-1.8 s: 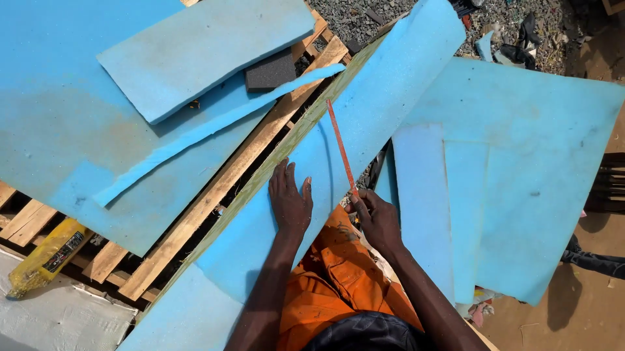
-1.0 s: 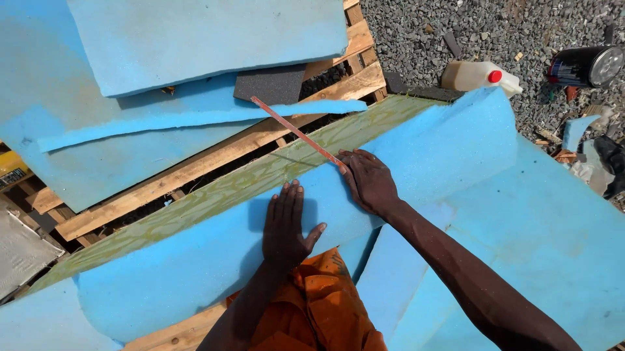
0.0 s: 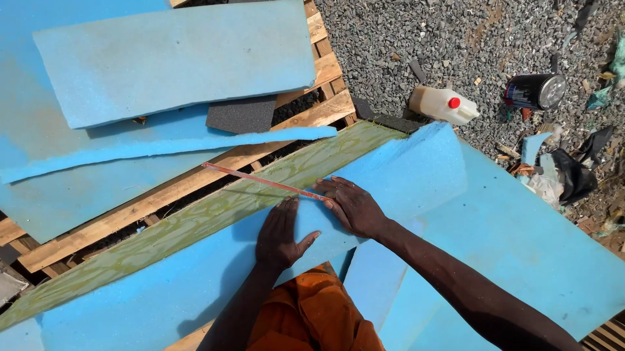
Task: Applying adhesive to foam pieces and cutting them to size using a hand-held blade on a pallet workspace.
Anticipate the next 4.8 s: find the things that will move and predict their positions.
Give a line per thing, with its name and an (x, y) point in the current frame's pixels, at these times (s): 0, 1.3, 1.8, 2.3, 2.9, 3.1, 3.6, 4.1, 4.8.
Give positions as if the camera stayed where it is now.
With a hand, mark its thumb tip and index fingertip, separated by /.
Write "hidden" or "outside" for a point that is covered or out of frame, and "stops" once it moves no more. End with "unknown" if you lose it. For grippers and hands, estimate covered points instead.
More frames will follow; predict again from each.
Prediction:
orange hacksaw blade: (268, 182) (390, 90) (400, 88) (106, 250) (94, 244) (25, 280) (11, 289) (128, 229) (82, 247)
left hand: (320, 235)/(298, 206) (406, 188)/(389, 152) (411, 187)/(396, 146) (158, 286)/(135, 265) (134, 305)/(118, 280) (66, 328)/(40, 309) (79, 329)/(48, 311) (120, 324)/(83, 301) (100, 319)/(67, 300)
right hand: (324, 201)/(326, 199) (420, 136)/(419, 137) (425, 135)/(427, 133) (165, 284)/(171, 275) (133, 280)/(142, 273) (71, 319)/(80, 311) (51, 327)/(66, 317) (162, 278)/(171, 273) (126, 288)/(138, 283)

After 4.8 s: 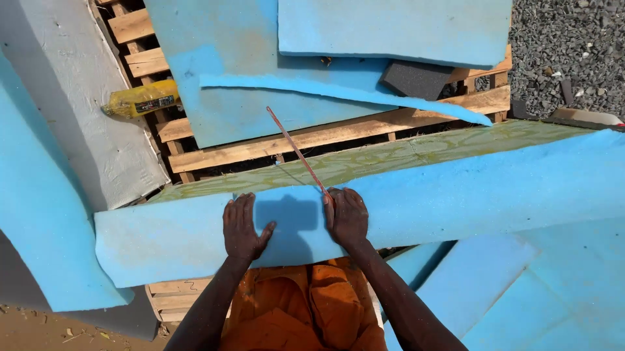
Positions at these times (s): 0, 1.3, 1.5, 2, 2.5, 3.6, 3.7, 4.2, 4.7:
orange hacksaw blade: (298, 151) (229, 193) (195, 218) (171, 231) (164, 230) (146, 225) (161, 201) (149, 200) (130, 205)
short thin blue foam strip: hidden hidden hidden hidden (200, 196) (193, 196) (189, 200) (185, 192) (171, 183)
left hand: (276, 222)/(254, 197) (233, 192)/(234, 194) (231, 191)/(230, 192) (227, 184)/(227, 184) (213, 178)/(214, 179) (182, 191)/(182, 185) (172, 206)/(173, 195) (170, 198)/(170, 198) (161, 193)/(159, 190)
right hand: (324, 197)/(328, 198) (206, 222)/(196, 228) (166, 244)/(156, 252) (147, 250)/(135, 259) (140, 253)/(130, 263) (125, 250)/(118, 264) (142, 230)/(136, 243) (133, 229)/(128, 242) (109, 234)/(110, 252)

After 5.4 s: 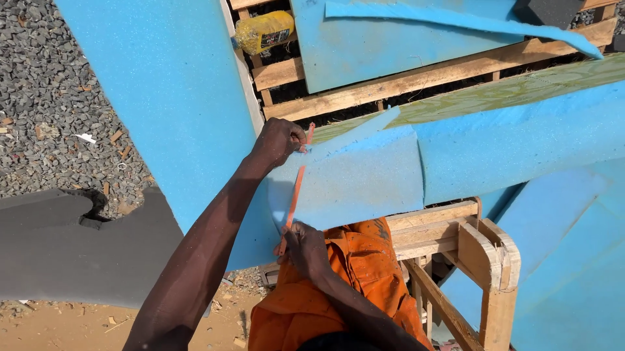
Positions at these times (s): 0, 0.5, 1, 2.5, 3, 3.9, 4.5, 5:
orange hacksaw blade: (298, 183) (288, 188) (278, 200) (353, 92) (328, 106) (444, 60) (458, 74) outside
short thin blue foam strip: (350, 136) (347, 136) (335, 135) (352, 79) stops
left hand: (301, 148)/(305, 147) (300, 150)/(303, 148) (300, 151)/(301, 145) (326, 174)/(318, 151) (324, 179)/(303, 154) (380, 181)/(362, 148) (455, 165)/(439, 132) (513, 144)/(493, 116)
right hand: (284, 220)/(286, 239) (276, 221)/(277, 241) (267, 226)/(267, 245) (343, 160)/(346, 165) (340, 155)/(343, 159) (438, 128)/(438, 131) (462, 126)/(454, 127) outside

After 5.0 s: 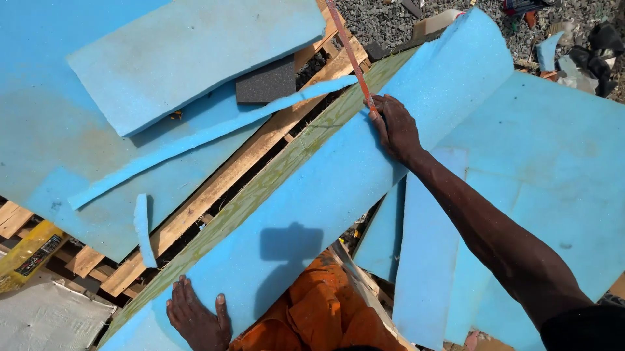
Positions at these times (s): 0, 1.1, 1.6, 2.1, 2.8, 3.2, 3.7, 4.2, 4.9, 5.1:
orange hacksaw blade: (351, 53) (347, 61) (226, 121) (202, 116) (191, 138) (182, 155) (155, 198) (211, 112) (213, 23) (218, 47)
long thin blue foam strip: (210, 129) (210, 129) (210, 129) (193, 141) (202, 46) outside stops
large stained blue foam sheet: (63, 112) (63, 112) (63, 112) (63, 112) (63, 112) (63, 112) (63, 112) (114, 118) (122, 53) (115, 57)
left hand: (218, 294)/(185, 280) (241, 271)/(213, 256) (244, 265)/(213, 252) (249, 261)/(215, 249) (244, 265)/(211, 253) (246, 262)/(209, 254) (246, 266)/(210, 254) (233, 268)/(206, 255) (241, 263)/(215, 248) (243, 264)/(215, 249)
right hand: (365, 116)/(360, 108) (369, 114)/(361, 111) (280, 125)/(283, 125) (242, 108)/(252, 107) unknown

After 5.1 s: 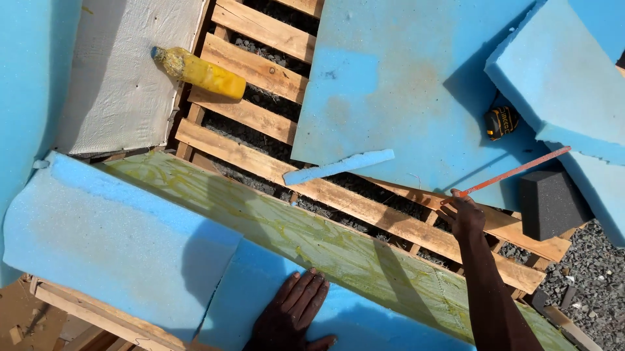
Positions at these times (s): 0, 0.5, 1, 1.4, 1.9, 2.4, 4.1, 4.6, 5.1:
orange hacksaw blade: (513, 172) (345, 143) (446, 70) (330, 152) outside (412, 66) hidden hidden hidden
short thin blue foam strip: (339, 166) (339, 166) (339, 166) (334, 173) (454, 82) (466, 80) stops
large stained blue foam sheet: (444, 68) (450, 37) stops
yellow plastic glue bottle: (199, 73) (199, 73) (199, 73) (199, 73) (199, 73) (199, 73) (199, 73) (185, 68) (428, 186)
left hand: (337, 337)/(329, 284) (337, 337)/(326, 283) (327, 305)/(327, 283) (334, 300)/(332, 287) unknown
right hand: (451, 197)/(454, 198) (357, 182)/(357, 185) (404, 138)/(403, 142) (358, 172)/(353, 173) (489, 85)/(498, 77) (400, 107)/(416, 102) (330, 118)/(336, 116) (208, 103)/(221, 76) (409, 237)/(436, 202)

